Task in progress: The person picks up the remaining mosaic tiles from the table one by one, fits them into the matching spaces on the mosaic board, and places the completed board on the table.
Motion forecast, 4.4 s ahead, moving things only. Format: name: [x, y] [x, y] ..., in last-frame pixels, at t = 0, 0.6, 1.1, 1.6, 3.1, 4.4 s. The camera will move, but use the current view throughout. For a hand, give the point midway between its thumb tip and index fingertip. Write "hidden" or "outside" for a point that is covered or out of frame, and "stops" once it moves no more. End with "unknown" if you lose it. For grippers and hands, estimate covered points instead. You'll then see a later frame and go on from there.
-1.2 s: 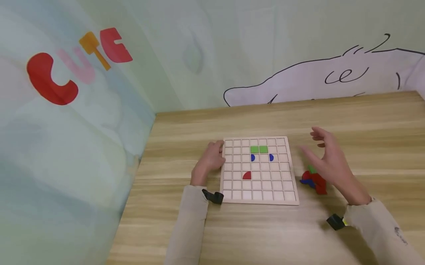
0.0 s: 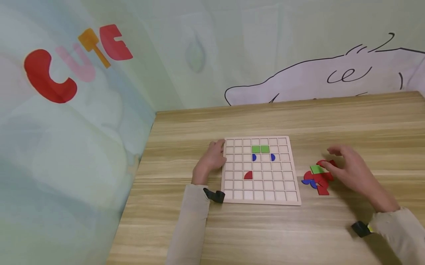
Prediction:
red quarter-circle tile: [321, 163] [323, 163] [322, 163] [323, 162] [290, 159] [264, 173]
right hand: [314, 157] [313, 164] [313, 164] [313, 163] [283, 161] [256, 175]

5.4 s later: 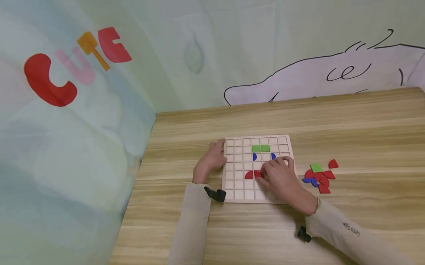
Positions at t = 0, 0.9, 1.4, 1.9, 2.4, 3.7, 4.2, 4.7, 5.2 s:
red quarter-circle tile: [333, 164] [333, 164] [333, 164] [333, 164] [333, 164] [334, 164] [334, 164] [330, 162] [323, 158]
right hand: [251, 176] [253, 175] [268, 169] [292, 158] [309, 156] [321, 165] [322, 164] [319, 163] [312, 159]

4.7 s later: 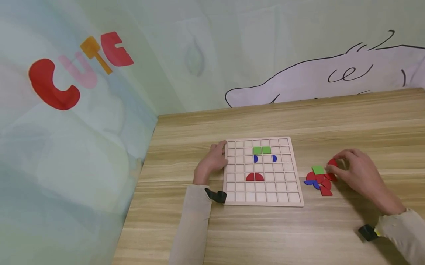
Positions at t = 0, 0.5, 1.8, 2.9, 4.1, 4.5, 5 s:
red quarter-circle tile: [332, 163] [325, 160] [281, 168] [259, 180] [250, 185] stops
right hand: [321, 165] [314, 161] [271, 169] [249, 181] [239, 186] stops

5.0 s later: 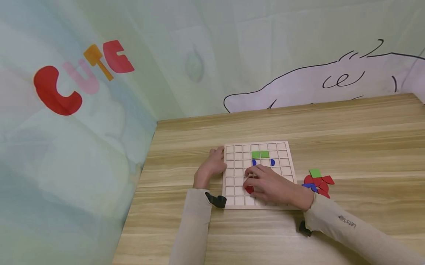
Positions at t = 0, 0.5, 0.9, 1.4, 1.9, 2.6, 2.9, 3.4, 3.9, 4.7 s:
red quarter-circle tile: [323, 187] [323, 187] [323, 187] [323, 187] [323, 187] [323, 187] [323, 187] [323, 188] [324, 188] [325, 177]
right hand: [238, 191] [242, 188] [254, 183] [273, 172] [294, 173] [317, 186] [316, 186] [314, 188] [314, 188] [315, 180]

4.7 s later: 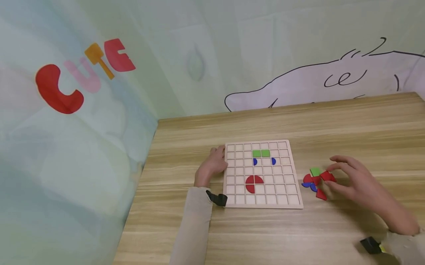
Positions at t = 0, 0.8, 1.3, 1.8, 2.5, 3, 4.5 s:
red quarter-circle tile: [326, 176] [297, 170] [279, 172] [269, 178] [260, 185] stops
right hand: [316, 179] [289, 173] [272, 174] [261, 179] [253, 189] [253, 188] [295, 183]

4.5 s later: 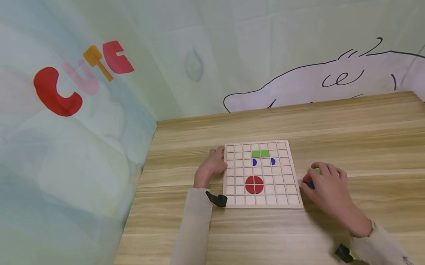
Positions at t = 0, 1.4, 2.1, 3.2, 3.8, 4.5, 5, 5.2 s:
blue semicircle tile: [309, 184] [303, 180] [286, 170] [259, 171] [256, 169] stops
right hand: [295, 183] [293, 181] [277, 171] [250, 173] [246, 171] [247, 169] [261, 167] [273, 163]

